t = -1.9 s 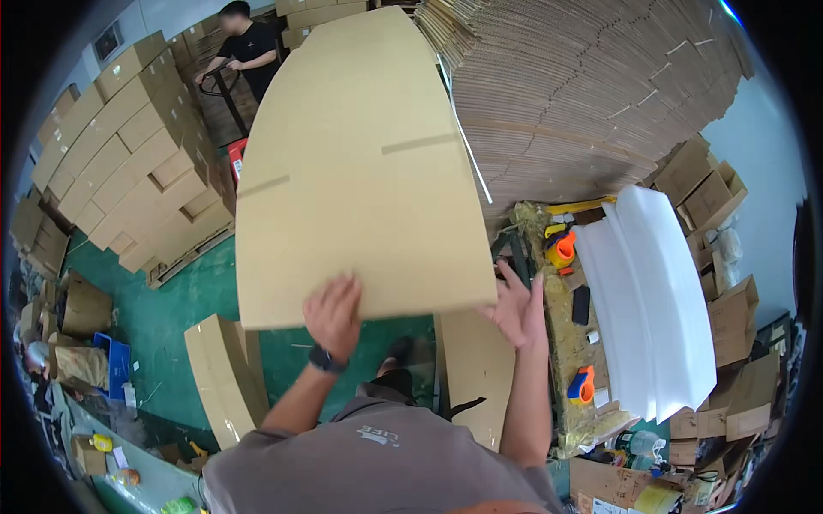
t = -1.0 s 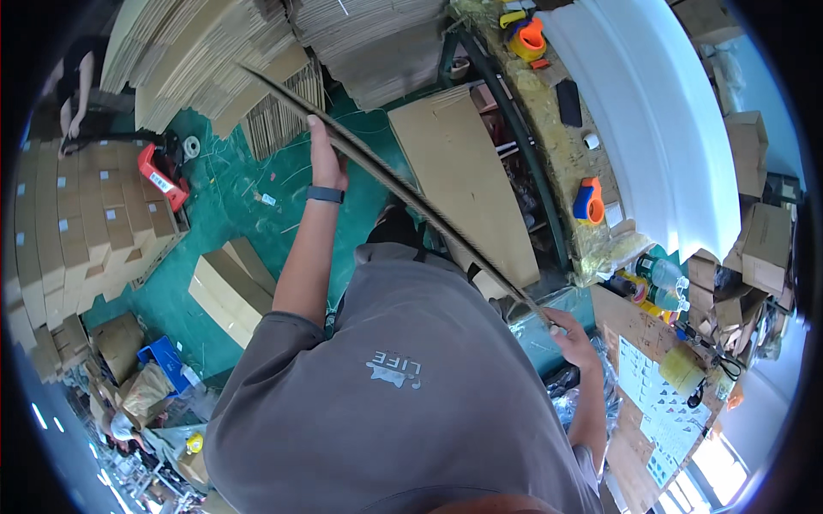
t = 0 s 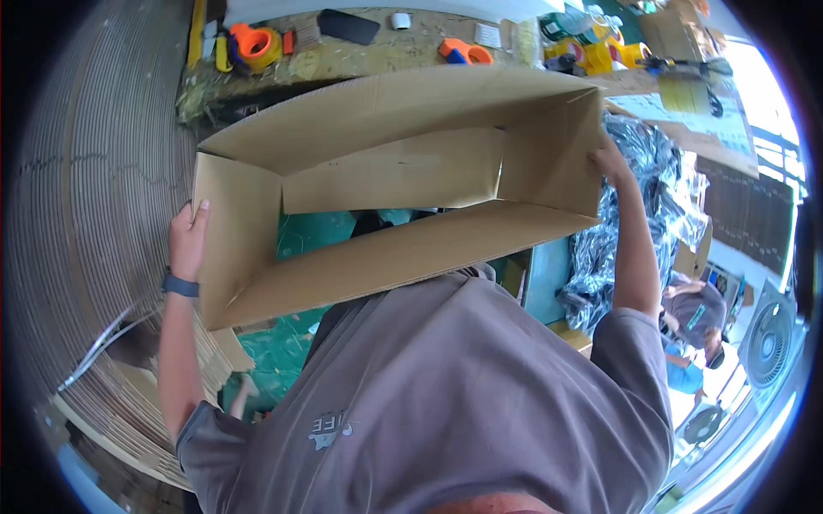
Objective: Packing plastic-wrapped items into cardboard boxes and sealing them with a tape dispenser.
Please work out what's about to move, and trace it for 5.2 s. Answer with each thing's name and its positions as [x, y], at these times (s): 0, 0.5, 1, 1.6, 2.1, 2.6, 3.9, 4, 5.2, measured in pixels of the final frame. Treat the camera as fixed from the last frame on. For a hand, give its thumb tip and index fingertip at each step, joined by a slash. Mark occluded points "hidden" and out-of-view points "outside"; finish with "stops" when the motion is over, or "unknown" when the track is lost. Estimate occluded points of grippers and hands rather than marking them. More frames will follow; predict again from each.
long brown cardboard box: [399, 186] [408, 169] [461, 161] [426, 170] [399, 178] [426, 172] [408, 163] [413, 165] [476, 149]
orange and blue tape dispenser: [465, 54] [465, 54] [465, 54] [454, 51] [449, 75] [462, 255] [300, 193] [301, 191] [568, 147]
left hand: [211, 205]/[210, 213] [354, 311]/[349, 266] [345, 191]/[323, 170] [404, 170]/[388, 130] [404, 175]/[403, 124] [403, 170]/[404, 119] [244, 198]/[250, 203] [245, 189]/[251, 198] [479, 136]/[448, 114]
right hand: [591, 153]/[586, 125] [523, 156]/[533, 129] [490, 138]/[486, 110] [459, 35]/[455, 31] [420, 67]/[428, 67] [458, 267]/[464, 252] [315, 210]/[305, 191] [315, 209]/[305, 189] [580, 159]/[573, 146]

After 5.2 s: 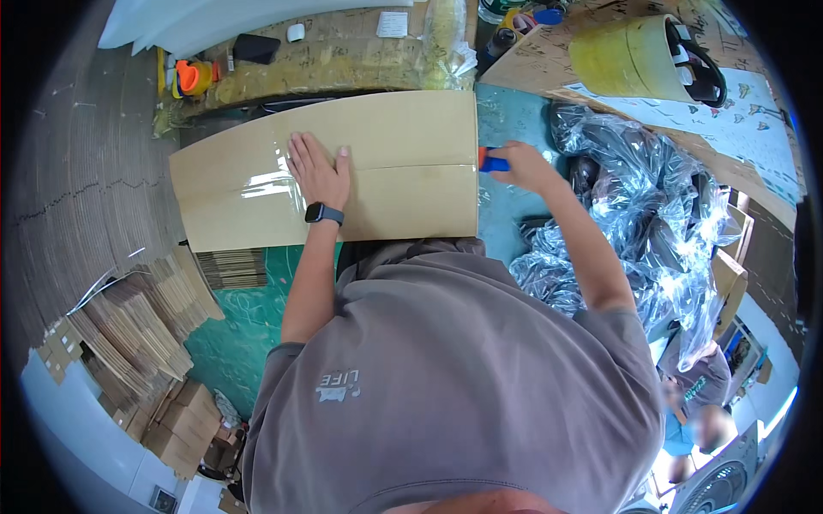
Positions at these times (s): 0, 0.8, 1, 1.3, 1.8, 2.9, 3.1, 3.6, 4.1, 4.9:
long brown cardboard box: [337, 170] [304, 174] [287, 188] [289, 159] [340, 150] [350, 181] [347, 180] [310, 176] stops
orange and blue tape dispenser: [492, 161] [336, 57] stops
plastic-wrapped black bicycle saddle: hidden hidden hidden hidden [533, 279] [504, 267] [503, 263] [508, 265] [519, 267] hidden
left hand: [344, 154]/[303, 137] [182, 194]/[168, 199] [150, 202]/[163, 194] [133, 215]/[151, 200] [246, 212]/[265, 199] [369, 239]/[371, 228] [385, 238]/[391, 228] [317, 233]/[318, 227] [341, 222]/[340, 214] [370, 192]/[381, 186]
right hand: [502, 178]/[497, 160] [433, 100]/[471, 108] [494, 189]/[507, 201] [499, 257]/[481, 233] [499, 286]/[509, 290] [478, 296]/[504, 289] [477, 289]/[503, 285] [481, 280]/[490, 285] [488, 286]/[499, 292] [441, 227]/[448, 231]

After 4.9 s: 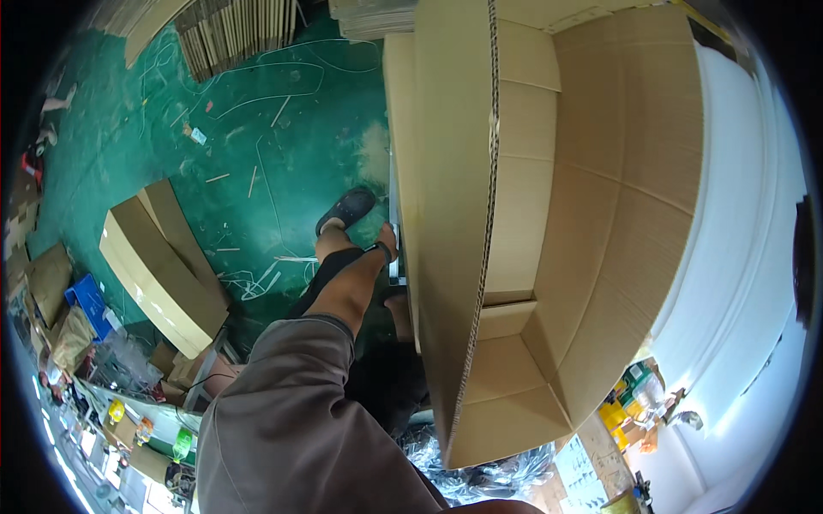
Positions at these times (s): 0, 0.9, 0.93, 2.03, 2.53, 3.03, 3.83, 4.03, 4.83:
plastic-wrapped black bicycle saddle: hidden [426, 432] [425, 430] [488, 470] [488, 468] [597, 295] [446, 38] [456, 58] [439, 37]
plastic-wrapped black bicycle saddle: [345, 470] [345, 470] [345, 470] [345, 470] [383, 463] [398, 437] [466, 112] [447, 118] [447, 118]
plastic-wrapped black bicycle saddle: hidden hidden hidden [451, 442] [451, 442] [451, 442] [451, 442] [451, 442] [416, 448]
left hand: [371, 209]/[378, 214] [341, 244]/[346, 238] [324, 238]/[330, 229] [444, 499]/[458, 487] outside/[448, 495] [551, 416]/[566, 353] [424, 63]/[437, 48] [436, 53]/[481, 25] [419, 439]/[435, 448]
right hand: [434, 391]/[429, 394] [416, 429]/[409, 433] [413, 427]/[406, 430] outside [377, 463]/[389, 470] [395, 451]/[391, 442] [461, 125]/[469, 119] [537, 399]/[563, 393] [389, 472]/[382, 465]

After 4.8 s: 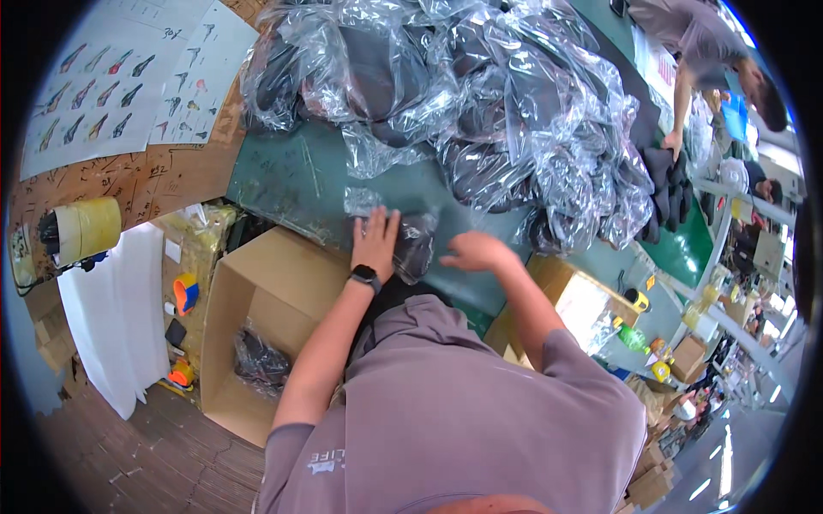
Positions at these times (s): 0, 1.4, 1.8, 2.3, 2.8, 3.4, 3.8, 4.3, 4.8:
plastic-wrapped black bicycle saddle: [401, 242] [275, 337] stops
plastic-wrapped black bicycle saddle: [486, 173] [295, 316] [283, 330] stops
plastic-wrapped black bicycle saddle: hidden hidden hidden hidden [382, 97] [282, 267] [263, 346] [294, 284] [275, 301]
plastic-wrapped black bicycle saddle: hidden hidden hidden hidden hidden [546, 58] [380, 217] [305, 285] [296, 295]
left hand: [387, 248]/[394, 210] [291, 337]/[285, 346] [261, 371]/[245, 384] [256, 360]/[242, 368] [340, 290]/[342, 267] [321, 300]/[323, 291] [294, 368]/[288, 341] [310, 283]/[303, 288] [304, 309]/[299, 314]
right hand: [445, 260]/[458, 250] [313, 341]/[299, 311] [277, 331]/[263, 327] [258, 359]/[250, 346] [349, 63]/[381, 40] [556, 77]/[558, 66] [408, 269]/[407, 232] [286, 288]/[285, 282] [345, 122]/[344, 100]

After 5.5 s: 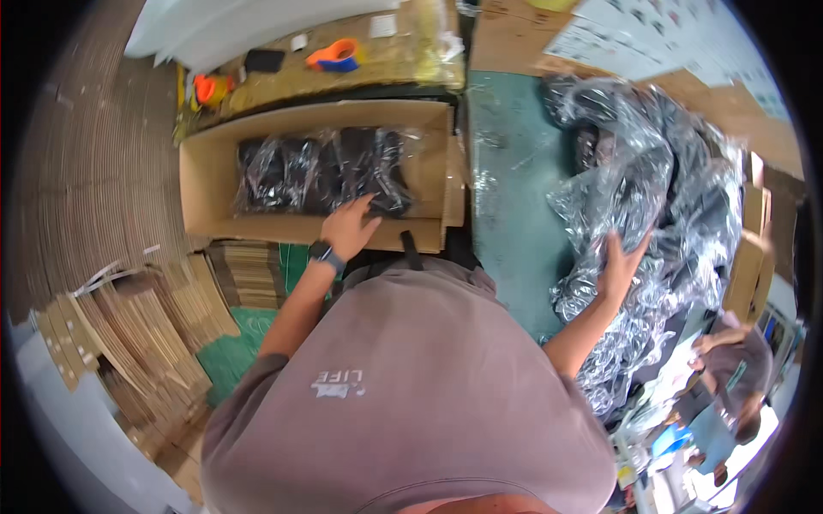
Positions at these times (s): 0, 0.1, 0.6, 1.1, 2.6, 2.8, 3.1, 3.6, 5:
plastic-wrapped black bicycle saddle: [628, 199] [607, 215] [431, 168] [419, 174] [424, 194] [424, 194] hidden hidden hidden
white foam sheet: [225, 19] [225, 19] [225, 19] [225, 19] outside [293, 73] [298, 180] [342, 178] [342, 178]
plastic-wrapped black bicycle saddle: hidden hidden hidden hidden [589, 322] [589, 322] [603, 291] [557, 276] [251, 165]
plastic-wrapped black bicycle saddle: hidden hidden hidden hidden hidden hidden hidden [592, 314] [271, 179]
left hand: [377, 220]/[369, 195] [385, 202]/[382, 178] [388, 198]/[397, 183] [239, 123]/[240, 96] outside [333, 167]/[348, 150] [403, 202]/[403, 192] [539, 257]/[535, 270] [249, 181]/[247, 166]
right hand: [612, 233]/[639, 226] [576, 248]/[587, 235] [420, 185]/[432, 157] [402, 175]/[407, 157] [490, 314]/[507, 309] [574, 318]/[586, 311] [597, 293]/[600, 289] [543, 298]/[559, 278] [278, 207]/[280, 199]

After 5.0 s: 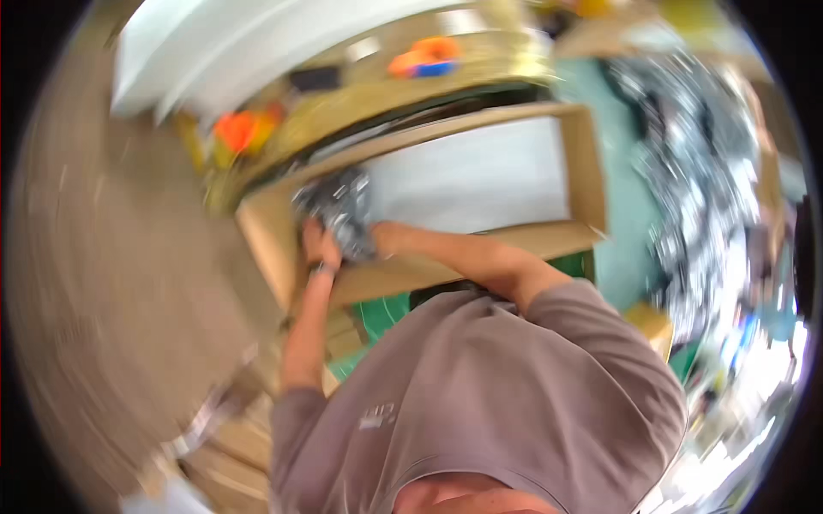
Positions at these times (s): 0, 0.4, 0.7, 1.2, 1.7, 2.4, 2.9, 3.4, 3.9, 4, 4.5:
plastic-wrapped black bicycle saddle: [321, 208] [317, 228] stops
plastic-wrapped black bicycle saddle: hidden [669, 216] [644, 211] [637, 211] [634, 202] [430, 214] [385, 198] [373, 202] stops
plastic-wrapped black bicycle saddle: hidden [687, 279] [687, 279] [692, 262] [659, 241] [595, 183] [421, 181] [401, 187] stops
plastic-wrapped black bicycle saddle: hidden hidden hidden hidden hidden hidden hidden [681, 202] [628, 197] [618, 200] [657, 213]
plastic-wrapped black bicycle saddle: hidden hidden hidden hidden hidden hidden hidden [682, 279] [682, 279] [682, 279] [676, 254]
left hand: [326, 227]/[314, 211] [530, 221]/[530, 184] [619, 239]/[619, 214] [647, 233]/[629, 197] [651, 202]/[652, 208] [407, 238]/[415, 204] [376, 190]/[367, 173] [563, 213]/[559, 179] [618, 224]/[619, 187] [603, 221]/[615, 183] [653, 243]/[652, 233]
right hand: [375, 244]/[370, 235] [660, 227]/[669, 226] [647, 231]/[663, 219] [671, 267]/[687, 246] [626, 239]/[629, 221] [598, 216]/[591, 196] [437, 214]/[439, 197] [664, 206]/[674, 217] [616, 253]/[624, 243] [647, 257]/[652, 248] [678, 245]/[689, 237]

